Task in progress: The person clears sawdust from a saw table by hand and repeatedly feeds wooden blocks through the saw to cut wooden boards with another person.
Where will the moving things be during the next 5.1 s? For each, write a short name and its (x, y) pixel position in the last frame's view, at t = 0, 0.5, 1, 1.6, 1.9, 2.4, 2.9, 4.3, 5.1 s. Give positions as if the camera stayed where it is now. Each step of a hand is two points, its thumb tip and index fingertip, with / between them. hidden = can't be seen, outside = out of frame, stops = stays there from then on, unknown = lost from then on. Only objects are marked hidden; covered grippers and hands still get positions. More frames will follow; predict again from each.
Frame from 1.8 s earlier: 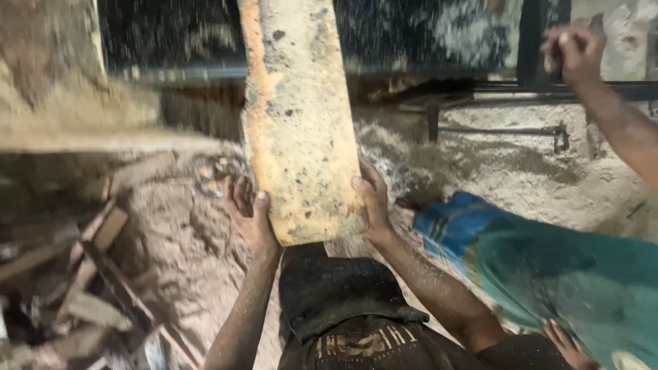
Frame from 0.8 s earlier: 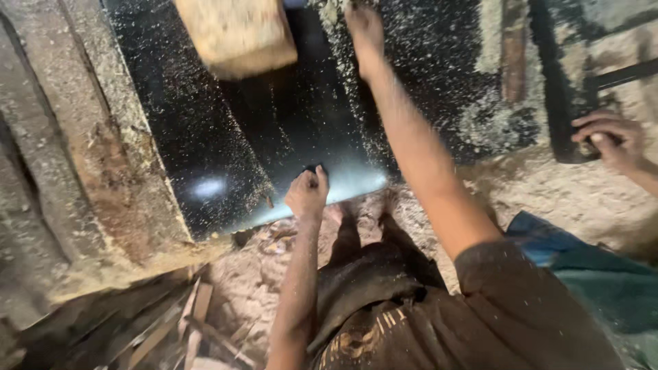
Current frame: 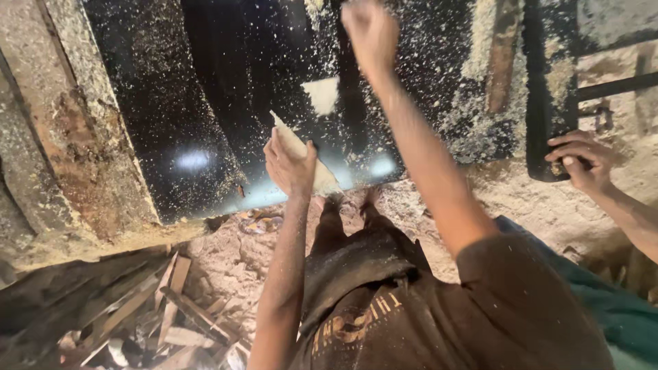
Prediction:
thick speckled wooden block: (216, 19) (216, 19) (216, 19) (216, 19) (216, 19) (216, 19) (272, 35) (272, 160) (278, 238)
pale triangular wood scrap: (304, 156) (321, 155) (321, 140) (325, 161) (282, 228) hidden hidden hidden hidden
left hand: (312, 143)/(270, 128) (328, 140)/(296, 125) (324, 130)/(295, 118) (325, 156)/(310, 143) (264, 218)/(258, 206) (200, 171)/(203, 163) (201, 9)/outside (236, 201)/(246, 183) (240, 294)/(265, 265)

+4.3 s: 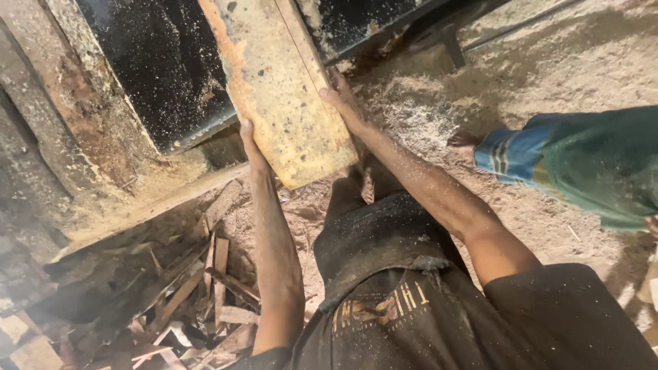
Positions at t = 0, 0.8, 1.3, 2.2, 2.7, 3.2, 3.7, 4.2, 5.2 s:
thick speckled wooden block: (280, 90) (292, 188) (339, 242) (340, 159) (318, 76) hidden hidden hidden hidden
thin pale wooden board: hidden hidden (426, 225) (489, 154) (489, 154) (489, 154) (489, 154) (489, 154) hidden
left hand: (246, 121)/(255, 111) (260, 219)/(283, 195) (308, 297)/(325, 272) (324, 218)/(318, 193) (287, 77)/(261, 69) (277, 20)/(257, 4) (278, 41)/(268, 30) (284, 37)/(275, 25) outside
right hand: (323, 91)/(331, 66) (336, 195)/(341, 163) (453, 253)/(437, 236) (375, 238)/(383, 185) (331, 78)/(341, 30) outside (398, 14)/outside outside outside

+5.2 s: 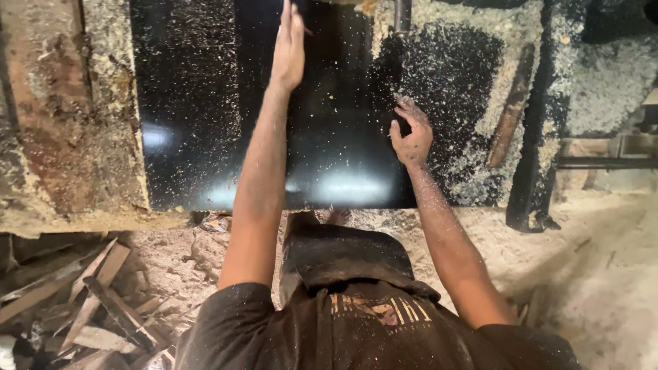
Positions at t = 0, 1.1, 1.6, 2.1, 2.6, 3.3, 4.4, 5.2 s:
thick speckled wooden block: hidden (304, 55) (283, 69) (303, 123) (290, 182) (271, 312) (322, 284) (164, 5)
thin pale wooden board: hidden hidden hidden hidden hidden (315, 290) (439, 283) hidden
left hand: (299, 23)/outside (260, 40)/(266, 27) (239, 95)/(250, 91) (262, 118)/(263, 111) (252, 187)/(271, 172) (239, 342)/(248, 307) (302, 309)/(291, 276) (220, 144)/(194, 129)
right hand: (395, 122)/(396, 110) (338, 59)/(335, 28) (309, 109)/(318, 85) (329, 133)/(335, 115) (319, 190)/(324, 165) (314, 344)/(312, 318) (330, 334)/(357, 283) (307, 147)/(314, 121)

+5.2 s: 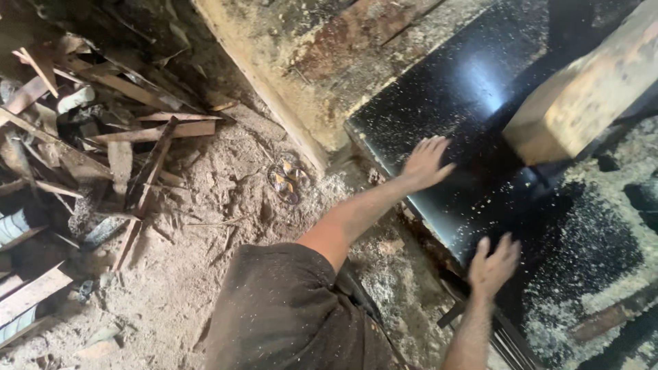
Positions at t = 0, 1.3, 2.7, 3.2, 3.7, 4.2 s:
thick speckled wooden block: (586, 92) (586, 92) (586, 92) (488, 205) (439, 198) (418, 209)
left hand: (456, 166)/(454, 139) (443, 157)/(447, 139) (507, 169)/(505, 172) (497, 176)/(498, 162) (435, 173)/(440, 165) (404, 188)/(403, 180)
right hand: (486, 237)/(511, 232) (482, 260)/(502, 256) (537, 253)/(536, 242) (503, 226)/(516, 213) (450, 225)/(465, 215) (427, 236)/(434, 232)

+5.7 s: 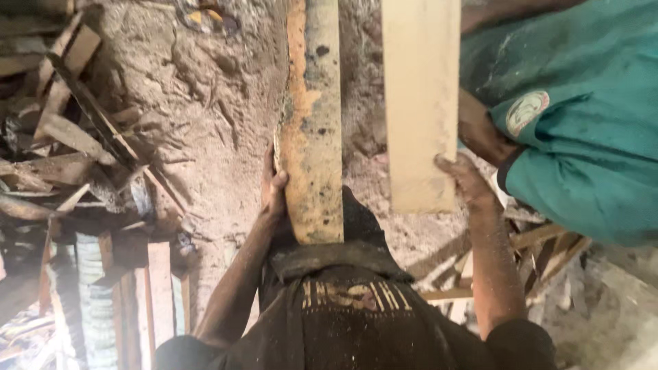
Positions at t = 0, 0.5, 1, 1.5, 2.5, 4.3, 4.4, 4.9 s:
thick speckled wooden block: (313, 123) outside outside outside hidden outside outside outside
thin pale wooden board: (422, 108) outside outside outside hidden hidden hidden hidden
left hand: (282, 181)/(273, 146) (296, 57)/(285, 31) outside outside outside outside outside outside
right hand: (437, 158)/(425, 155) (337, 84)/(351, 23) outside outside outside outside outside outside

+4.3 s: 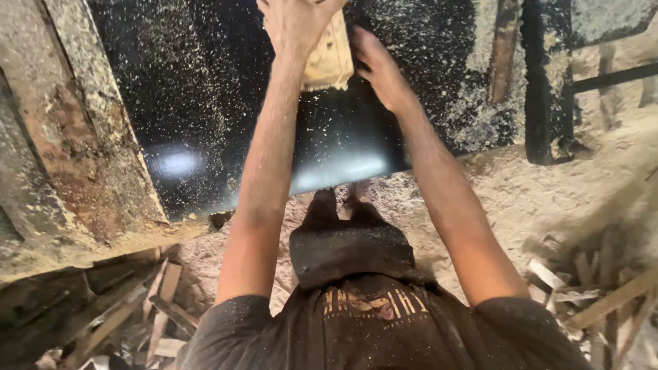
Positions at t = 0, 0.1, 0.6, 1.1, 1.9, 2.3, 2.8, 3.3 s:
thick speckled wooden block: (327, 49) (330, 51) (312, 55) (313, 84) (322, 138) (313, 178) (291, 221) (282, 279)
left hand: outside (347, 5)/outside (330, 39)/(265, 2) (336, 81)/(272, 42) (329, 154)/(266, 132) (286, 191)/(291, 172) (266, 234)/(284, 212) (257, 281)/(278, 260)
right hand: (367, 44)/(357, 32) (340, 41)/(336, 19) (323, 71)/(334, 38) (330, 109)/(336, 75) (352, 157)/(321, 156) (345, 207)/(318, 191) (330, 248)/(306, 238) (309, 305)/(288, 291)

